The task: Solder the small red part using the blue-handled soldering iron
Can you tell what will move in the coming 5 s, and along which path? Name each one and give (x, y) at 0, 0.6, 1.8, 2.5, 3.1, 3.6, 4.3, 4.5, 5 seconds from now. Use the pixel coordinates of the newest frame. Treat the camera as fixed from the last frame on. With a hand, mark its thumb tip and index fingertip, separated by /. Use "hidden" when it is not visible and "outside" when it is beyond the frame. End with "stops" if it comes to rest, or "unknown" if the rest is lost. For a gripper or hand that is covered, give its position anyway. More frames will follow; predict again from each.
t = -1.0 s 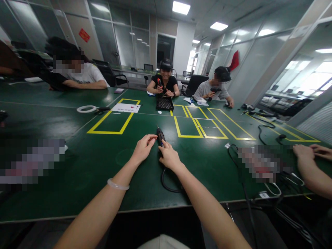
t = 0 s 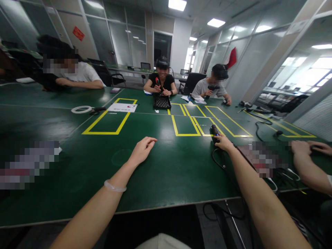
black and blue corded soldering tool: (216, 136) (216, 136) (216, 136) (216, 136) (216, 136) (216, 136) (216, 136) (215, 136) (204, 138)
small red part: hidden (225, 143) (168, 145) (163, 148) (164, 148) (164, 149) (163, 148) stops
left hand: (154, 142)/(158, 142) (156, 143)/(160, 143) (161, 150)/(163, 145) (163, 151)/(164, 150) (163, 150)/(164, 148) (163, 152)/(165, 148) (161, 150)/(163, 148) stops
right hand: (216, 144)/(214, 137) (226, 142)/(225, 141) (171, 145)/(173, 143) (166, 149)/(165, 148) (166, 149)/(165, 148) (167, 147)/(166, 150) (203, 136)/(204, 133) (217, 140)/(221, 134) (203, 144)/(206, 139)

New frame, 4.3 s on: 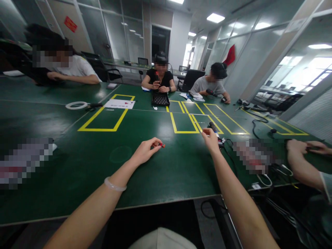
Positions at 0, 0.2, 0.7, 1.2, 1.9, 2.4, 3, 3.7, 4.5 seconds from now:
black and blue corded soldering tool: (214, 132) (214, 133) (204, 136) (165, 144) (155, 145) stops
small red part: (162, 145) (161, 144) (162, 143) (160, 141) (158, 141) (161, 145) (160, 157) (160, 158) hidden
left hand: (161, 147)/(162, 145) (159, 146)/(161, 144) (161, 145)/(161, 144) (158, 142)/(162, 140) (157, 141)/(158, 140) (161, 146)/(160, 145) (159, 149)/(161, 147) (158, 157)/(163, 148) (152, 157)/(155, 133)
right hand: (202, 133)/(203, 130) (215, 138)/(219, 131) (202, 141)/(205, 137) (164, 152)/(165, 142) (156, 153)/(157, 146) (162, 149)/(164, 145) (162, 160)/(164, 156) (160, 162)/(162, 158) (146, 163)/(147, 154)

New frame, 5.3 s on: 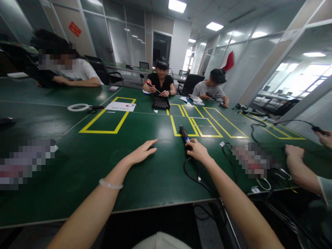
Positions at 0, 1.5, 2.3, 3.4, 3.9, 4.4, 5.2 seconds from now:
black and blue corded soldering tool: (186, 141) (216, 136) stops
small red part: hidden (224, 143) (187, 140) (160, 149) (160, 148) (161, 150) (158, 147)
left hand: (156, 149)/(158, 140) (159, 154)/(161, 147) stops
right hand: (189, 152)/(186, 146) (225, 143)/(227, 146) (187, 139)/(189, 140) (161, 148)/(162, 147) (161, 148)/(161, 147) (160, 150)/(160, 149) (214, 137)/(217, 132)

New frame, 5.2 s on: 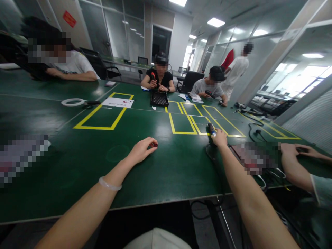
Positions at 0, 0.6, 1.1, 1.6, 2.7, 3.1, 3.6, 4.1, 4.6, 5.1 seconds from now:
black and blue corded soldering tool: (213, 133) (201, 136) (168, 142) (150, 144) (151, 145) (150, 145) (150, 146) (150, 145) (147, 147) (150, 145)
small red part: (155, 145) (154, 145) (151, 138) (151, 138) (154, 150) (153, 157) (149, 158) (147, 157) hidden hidden
left hand: (156, 148)/(157, 146) (156, 148)/(157, 146) (152, 141)/(153, 139) (152, 141)/(153, 137) (155, 143)/(152, 148) (152, 147)/(156, 144) (152, 150)/(157, 145) (152, 146)/(156, 143) (147, 143)/(154, 140) (141, 132)/(146, 128)
right hand: (212, 136)/(215, 130) (197, 139)/(199, 135) (163, 146)/(163, 144) (151, 154)/(145, 148) (155, 149)/(157, 149) (154, 158)/(156, 156) (148, 158)/(153, 158) (147, 158)/(152, 158) (145, 172)/(139, 155) (141, 169)/(135, 161)

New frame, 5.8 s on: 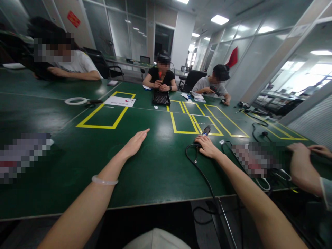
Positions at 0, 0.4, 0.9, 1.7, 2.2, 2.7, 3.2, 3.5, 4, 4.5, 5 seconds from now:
black and blue corded soldering tool: (203, 137) (216, 136) (219, 136) (219, 136) (219, 136) (219, 136) (219, 136) (219, 136) (219, 136) (213, 136) (169, 141)
small red part: hidden hidden hidden (222, 138) (161, 145) (160, 147) (161, 147) (163, 146) (162, 144) (161, 143) (156, 136)
left hand: (146, 133)/(149, 130) (148, 134)/(151, 131) (149, 136)/(152, 133) (150, 139)/(154, 136) (158, 148)/(159, 142) (159, 148)/(160, 147) (161, 150)/(163, 145) (161, 149)/(163, 146) (161, 147)/(162, 145) (160, 146)/(161, 145) (156, 139)/(156, 137)
right hand: (200, 148)/(194, 143) (213, 145)/(208, 140) (226, 142)/(225, 136) (220, 137)/(222, 136) (166, 144)/(168, 142) (161, 149)/(163, 145) (164, 145)/(163, 149) (166, 144)/(163, 147) (211, 134)/(214, 128) (207, 138)/(209, 137) (162, 148)/(162, 145)

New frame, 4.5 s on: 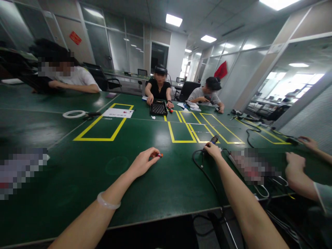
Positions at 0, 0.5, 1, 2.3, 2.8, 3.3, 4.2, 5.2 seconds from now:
black and blue corded soldering tool: (210, 145) (168, 153) (151, 155) (154, 155) (153, 156) (153, 156) (150, 157) (152, 160)
small red part: (160, 155) (156, 148) (154, 149) (158, 158) (151, 169) (152, 170) (150, 170) hidden
left hand: (160, 157)/(160, 156) (155, 151)/(156, 149) (153, 152)/(154, 149) (155, 156)/(158, 154) (153, 159)/(158, 153) (152, 162)/(158, 153) (147, 168)/(157, 153) (149, 157)/(156, 153)
right hand: (205, 147)/(206, 146) (161, 159)/(162, 156) (154, 161)/(153, 157) (160, 162)/(160, 161) (153, 172)/(151, 172) (153, 172)/(150, 171) (152, 174)/(150, 168) (145, 179)/(138, 171)

